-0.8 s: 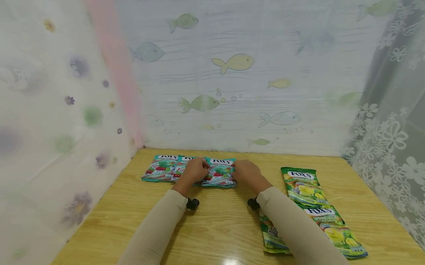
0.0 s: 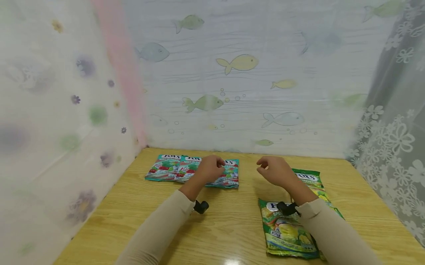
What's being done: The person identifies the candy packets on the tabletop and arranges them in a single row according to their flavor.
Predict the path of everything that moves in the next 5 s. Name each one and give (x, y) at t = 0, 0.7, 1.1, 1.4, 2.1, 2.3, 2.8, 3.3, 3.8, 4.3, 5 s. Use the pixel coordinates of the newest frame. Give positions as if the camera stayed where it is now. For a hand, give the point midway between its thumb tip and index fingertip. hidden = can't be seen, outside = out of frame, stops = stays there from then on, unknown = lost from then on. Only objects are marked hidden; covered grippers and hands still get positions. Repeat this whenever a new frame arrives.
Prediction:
green and yellow Fox's candy packet: (312, 185) (312, 185) (312, 185) (312, 185) (312, 185) (312, 185) (308, 189) (308, 188) (308, 188) (307, 187) (303, 183)
left hand: (222, 166) (244, 176) (253, 177) (266, 181) (284, 182) (288, 185) (294, 192) (293, 190) (293, 186) (292, 183) (289, 179)
right hand: (254, 167) (290, 168) (301, 168) (312, 171) unknown

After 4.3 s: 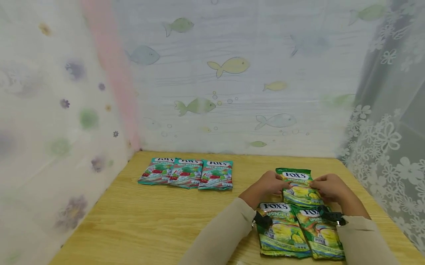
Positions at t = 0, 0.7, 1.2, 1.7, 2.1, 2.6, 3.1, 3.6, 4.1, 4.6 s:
green and yellow Fox's candy packet: (299, 186) (295, 182) (286, 179) (276, 175) (265, 175) (254, 176) (250, 174) stops
left hand: (285, 183) (282, 179) (275, 175) (264, 172) (253, 171) (242, 171) (237, 168) (238, 169) stops
right hand: (307, 183) (305, 177) (296, 172) (284, 169) (274, 169) (262, 171) (258, 170) (258, 170) (259, 172) (265, 173)

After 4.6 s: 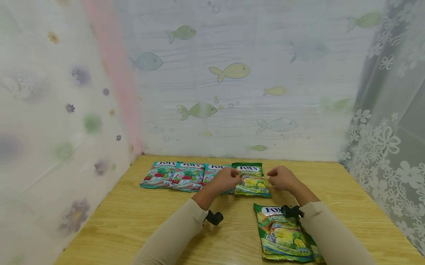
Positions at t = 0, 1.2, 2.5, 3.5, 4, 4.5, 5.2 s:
green and yellow Fox's candy packet: (282, 232) (282, 232) (282, 232) (281, 232) (279, 231) (277, 224) (280, 206)
left hand: (239, 176) (246, 192) (257, 223) (258, 223) (257, 222) (256, 216) (258, 196)
right hand: (266, 177) (283, 187) (291, 219) (287, 222) (288, 219) (287, 212) (289, 196)

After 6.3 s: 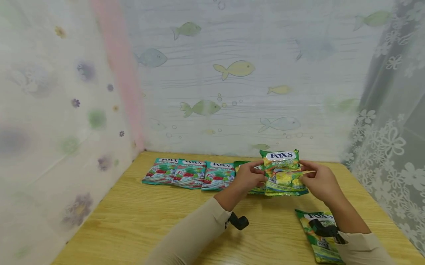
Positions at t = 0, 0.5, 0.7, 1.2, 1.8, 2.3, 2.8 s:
green and yellow Fox's candy packet: (284, 173) (286, 169) (286, 172) (282, 176) (283, 182) stops
left hand: (265, 169) (268, 166) (268, 168) (265, 172) (265, 177) stops
right hand: (298, 168) (303, 168) (301, 170) (294, 175) (290, 178) stops

